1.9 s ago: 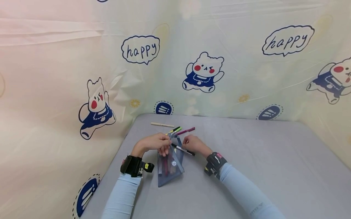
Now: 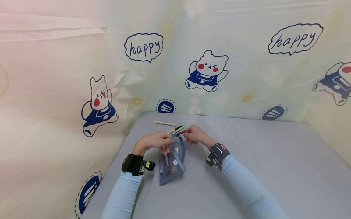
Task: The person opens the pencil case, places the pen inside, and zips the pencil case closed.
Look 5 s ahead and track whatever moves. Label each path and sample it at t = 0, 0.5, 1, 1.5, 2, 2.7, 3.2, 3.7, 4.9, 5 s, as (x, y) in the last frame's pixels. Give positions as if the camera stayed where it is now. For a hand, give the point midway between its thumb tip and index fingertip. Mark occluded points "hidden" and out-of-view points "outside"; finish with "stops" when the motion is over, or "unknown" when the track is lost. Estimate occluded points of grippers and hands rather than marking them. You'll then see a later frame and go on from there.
magenta pen: (184, 132) (184, 132) (184, 132) (184, 132) (183, 133) (184, 133) (189, 131) (192, 138) (188, 149) (187, 149)
right hand: (180, 137) (183, 135) (182, 132) (180, 131) (179, 132) (182, 132) (186, 135) (187, 139) (179, 149) (178, 149)

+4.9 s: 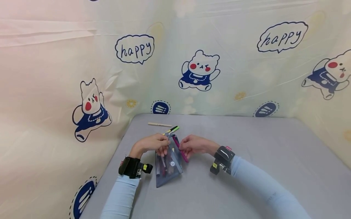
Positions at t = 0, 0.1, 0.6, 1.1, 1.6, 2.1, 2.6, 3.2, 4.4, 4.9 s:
right hand: (174, 150) (173, 150) (166, 150) (167, 148) (170, 141) (175, 134) (173, 132) (172, 129) (168, 131) (168, 131)

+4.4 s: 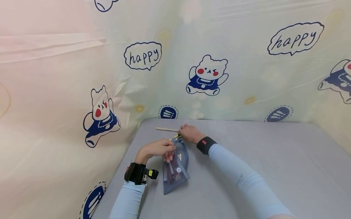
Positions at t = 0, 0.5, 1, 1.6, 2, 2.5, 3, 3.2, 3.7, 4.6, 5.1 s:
white pen with green cap: (177, 138) (178, 138) (179, 136) (185, 132) (190, 134) (188, 146) (187, 155) (186, 157) (181, 159) (169, 172) (168, 172)
right hand: (175, 135) (175, 136) (180, 134) (187, 138) (190, 142) (186, 153) (185, 162) (183, 164) (178, 162) (180, 149) (181, 137)

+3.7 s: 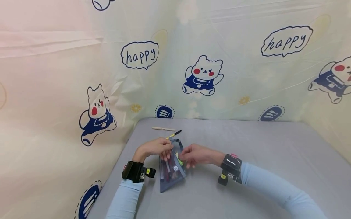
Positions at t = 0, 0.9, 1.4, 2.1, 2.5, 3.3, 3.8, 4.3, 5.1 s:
white pen with green cap: (178, 156) (166, 169) stops
yellow and black pen: (173, 135) (173, 135) (173, 135) (173, 135) (173, 135) (173, 135) (170, 136) (170, 136) (175, 127)
right hand: (174, 160) (176, 148) (177, 136) (173, 133) (170, 133) (167, 137) (168, 136) (168, 136) (174, 131)

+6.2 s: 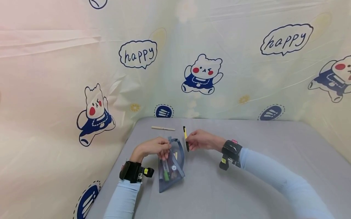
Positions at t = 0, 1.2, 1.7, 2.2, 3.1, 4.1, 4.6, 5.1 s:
yellow and black pen: (186, 139) (176, 156) hidden hidden hidden hidden hidden hidden
cream pen: (163, 128) (163, 128) (163, 128) (163, 128) (163, 128) (163, 128) (166, 125) (175, 123)
right hand: (181, 142) (170, 155) (170, 155) (172, 139) (167, 127) (166, 130) (168, 130) (174, 129)

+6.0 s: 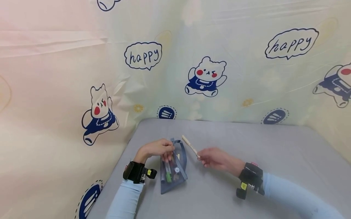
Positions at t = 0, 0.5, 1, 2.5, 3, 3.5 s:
white pen with green cap: (168, 171) (167, 171) (168, 170) hidden (170, 164) (170, 165)
cream pen: (191, 147) (187, 157) (179, 158) hidden hidden hidden
left hand: (168, 152) (167, 151) (168, 152) (178, 170) (180, 184) (178, 185)
right hand: (192, 156) (186, 167) (176, 164) (185, 185) (182, 180) (183, 177)

